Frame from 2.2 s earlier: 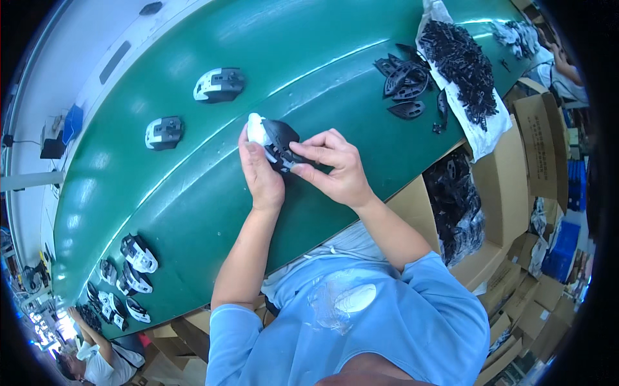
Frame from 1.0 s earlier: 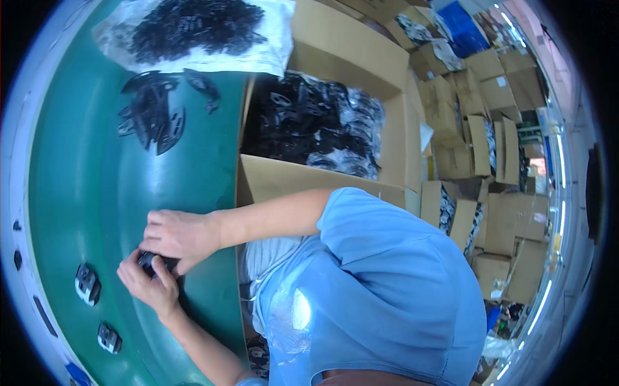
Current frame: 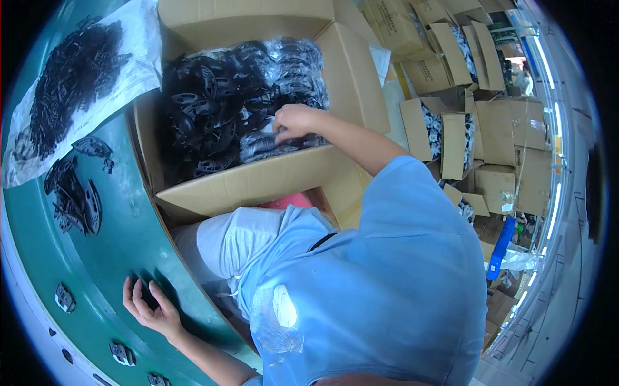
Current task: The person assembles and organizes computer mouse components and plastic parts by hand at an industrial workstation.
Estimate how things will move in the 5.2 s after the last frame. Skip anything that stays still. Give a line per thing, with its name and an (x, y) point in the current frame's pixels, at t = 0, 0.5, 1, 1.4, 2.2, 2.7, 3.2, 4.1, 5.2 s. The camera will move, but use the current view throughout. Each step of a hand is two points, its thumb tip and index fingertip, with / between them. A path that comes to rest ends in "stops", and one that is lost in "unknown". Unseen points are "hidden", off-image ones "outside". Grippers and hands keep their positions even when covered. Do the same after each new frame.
bunch of clear plastic bags: hidden hidden hidden (263, 140) (264, 131) (264, 121) (173, 169) (169, 200) (183, 197)
left hand: (147, 283)/(139, 279) (142, 287)/(136, 284) (142, 289)/(136, 288) (142, 286)/(136, 285) (142, 283)/(135, 281) (141, 284)/(134, 282) (188, 153)/(164, 119) (169, 177)/(167, 187) (197, 171)/(185, 193)
right hand: (281, 139)/(280, 131) (272, 114)/(272, 111) (289, 156)/(281, 147) (285, 152)/(282, 149) (286, 135)/(281, 133) (274, 108)/(269, 105) (189, 157)/(178, 152) (258, 86)/(256, 82) (270, 79)/(270, 68)

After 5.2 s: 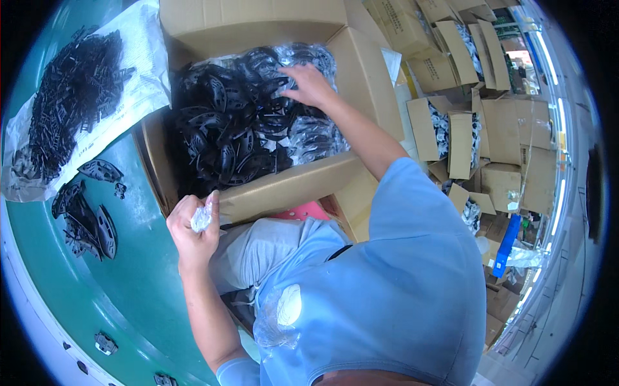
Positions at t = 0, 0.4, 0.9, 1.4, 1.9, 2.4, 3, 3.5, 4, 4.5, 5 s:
bunch of clear plastic bags: (201, 219) (205, 216) (209, 213) (211, 210) (210, 208) (210, 207) (219, 208) (218, 205) (225, 203) (226, 204) (221, 201)
small clear plastic bag: hidden hidden hidden hidden hidden (255, 60) (261, 47) hidden hidden hidden hidden
left hand: (214, 192)/(203, 215) (218, 192)/(203, 214) (223, 193)/(206, 212) (223, 191)/(206, 211) (229, 193)/(209, 195) (209, 198)/(202, 195) (219, 206)/(211, 203) (222, 207)/(213, 202) (226, 209)/(217, 204) (228, 207)/(215, 208) (225, 203)/(216, 196)
right hand: (282, 88)/(281, 75) (270, 90)/(271, 74) (279, 80)/(283, 72) (285, 67)/(288, 62) (287, 72)/(285, 65) (258, 65)/(259, 56) (277, 44)/(274, 42) (239, 90)/(237, 80) (269, 87)/(268, 82) (277, 66)/(277, 58) (287, 47)/(288, 42)

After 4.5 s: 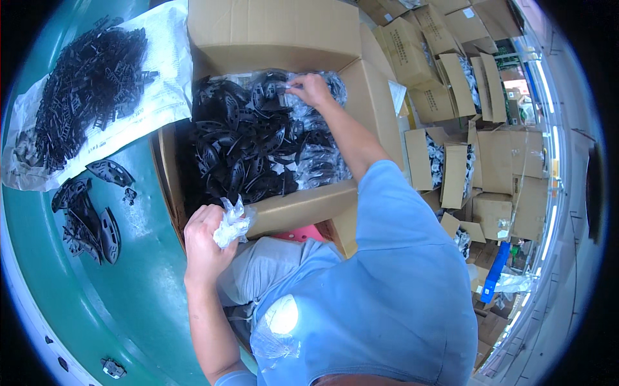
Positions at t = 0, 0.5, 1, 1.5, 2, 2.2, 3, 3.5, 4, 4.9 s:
bunch of clear plastic bags: (233, 223) (229, 220) (228, 220) (230, 232) (225, 225) (223, 229) (212, 221) (211, 225) (215, 226) (217, 220)
small clear plastic bag: (275, 89) (280, 84) (292, 99) (220, 187) hidden hidden hidden hidden hidden hidden
small clear plastic bag: hidden hidden hidden hidden hidden hidden hidden (310, 168) (310, 168) (293, 162)
left hand: (234, 226)/(222, 225) (232, 222)/(224, 214) (229, 220)/(226, 210) (236, 216)/(226, 210) (228, 211)/(218, 215) (230, 211)/(216, 224) (223, 202)/(210, 213) (220, 206)/(208, 217) (225, 211)/(210, 220) (228, 210)/(213, 217)
right hand: (288, 90)/(288, 82) (301, 73)/(302, 68) (303, 80)/(301, 75) (243, 176)/(238, 172) (283, 77)/(287, 73) (288, 69)/(290, 66) (335, 170)/(333, 165) (325, 187)/(329, 172) (322, 180)/(327, 172) (308, 149)/(306, 144)

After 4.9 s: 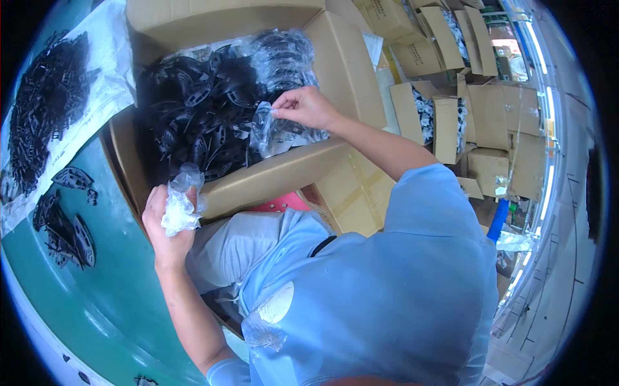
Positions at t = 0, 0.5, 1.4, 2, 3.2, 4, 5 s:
bunch of clear plastic bags: (182, 203) (170, 204) (154, 195) (167, 193) (176, 188) (169, 188) (182, 192)
small clear plastic bag: (262, 128) (227, 78) hidden hidden hidden hidden hidden
small clear plastic bag: hidden hidden (281, 121) (277, 114) (243, 88) (187, 84) hidden
left hand: (192, 190)/(178, 200) (182, 175)/(167, 194) (164, 172)/(162, 161) (176, 183)/(174, 166) (181, 180)/(174, 181) (183, 177)/(155, 161) (172, 177)/(172, 178)
right hand: (276, 112)/(275, 107) (245, 63)/(238, 60) (295, 128)/(293, 108) (293, 103)/(290, 95) (271, 66)/(265, 62) (219, 68)/(212, 65) (290, 87)/(292, 78)

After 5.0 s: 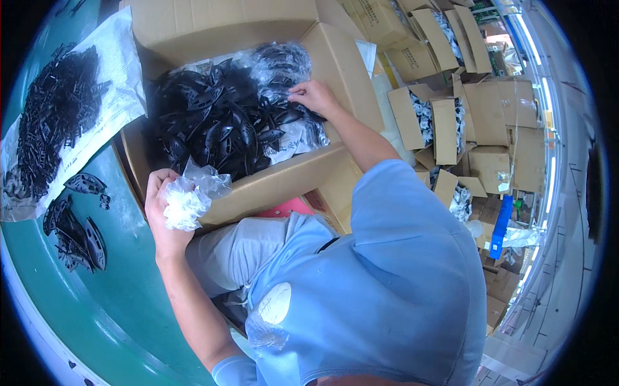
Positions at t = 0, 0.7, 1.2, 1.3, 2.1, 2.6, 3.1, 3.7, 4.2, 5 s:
small clear plastic bag: (278, 92) (258, 80) (253, 81) (250, 80) hidden hidden hidden hidden hidden hidden
small clear plastic bag: hidden hidden hidden hidden (264, 79) (232, 75) hidden hidden hidden hidden
left hand: (182, 184)/(182, 185) (191, 190)/(186, 187) (195, 189)/(188, 186) (198, 189)/(188, 181) (191, 187)/(185, 177) (199, 185)/(185, 186) (197, 193)/(188, 197) (198, 196)/(191, 191) (197, 193)/(190, 181) (198, 192)/(191, 181)
right hand: (290, 97)/(291, 89) (269, 64)/(269, 60) (266, 64)/(268, 58) (256, 69)/(259, 63) (271, 70)/(274, 67) (240, 81)/(238, 74) (274, 87)/(275, 74) (287, 87)/(286, 81) (291, 79)/(291, 76) (295, 106)/(293, 96)

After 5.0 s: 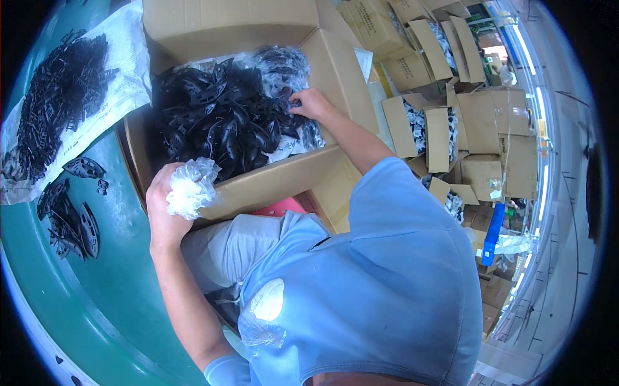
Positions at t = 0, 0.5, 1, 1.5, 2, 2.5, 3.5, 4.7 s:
small clear plastic bag: hidden (281, 76) (261, 60) hidden hidden hidden hidden hidden
small clear plastic bag: hidden hidden hidden hidden (274, 73) (268, 69) (173, 151) hidden
left hand: (196, 183)/(189, 172) (193, 178)/(189, 163) (193, 180)/(185, 170) (198, 190)/(185, 188) (199, 189)/(186, 187) (195, 188)/(186, 184) (212, 178)/(188, 140) (195, 179)/(184, 163)
right hand: (293, 108)/(291, 99) (297, 84)/(296, 80) (279, 57)/(273, 54) (263, 83)/(265, 70) (280, 83)/(284, 78) (279, 75)/(281, 71) (204, 176)/(197, 173) (281, 73)/(282, 70)

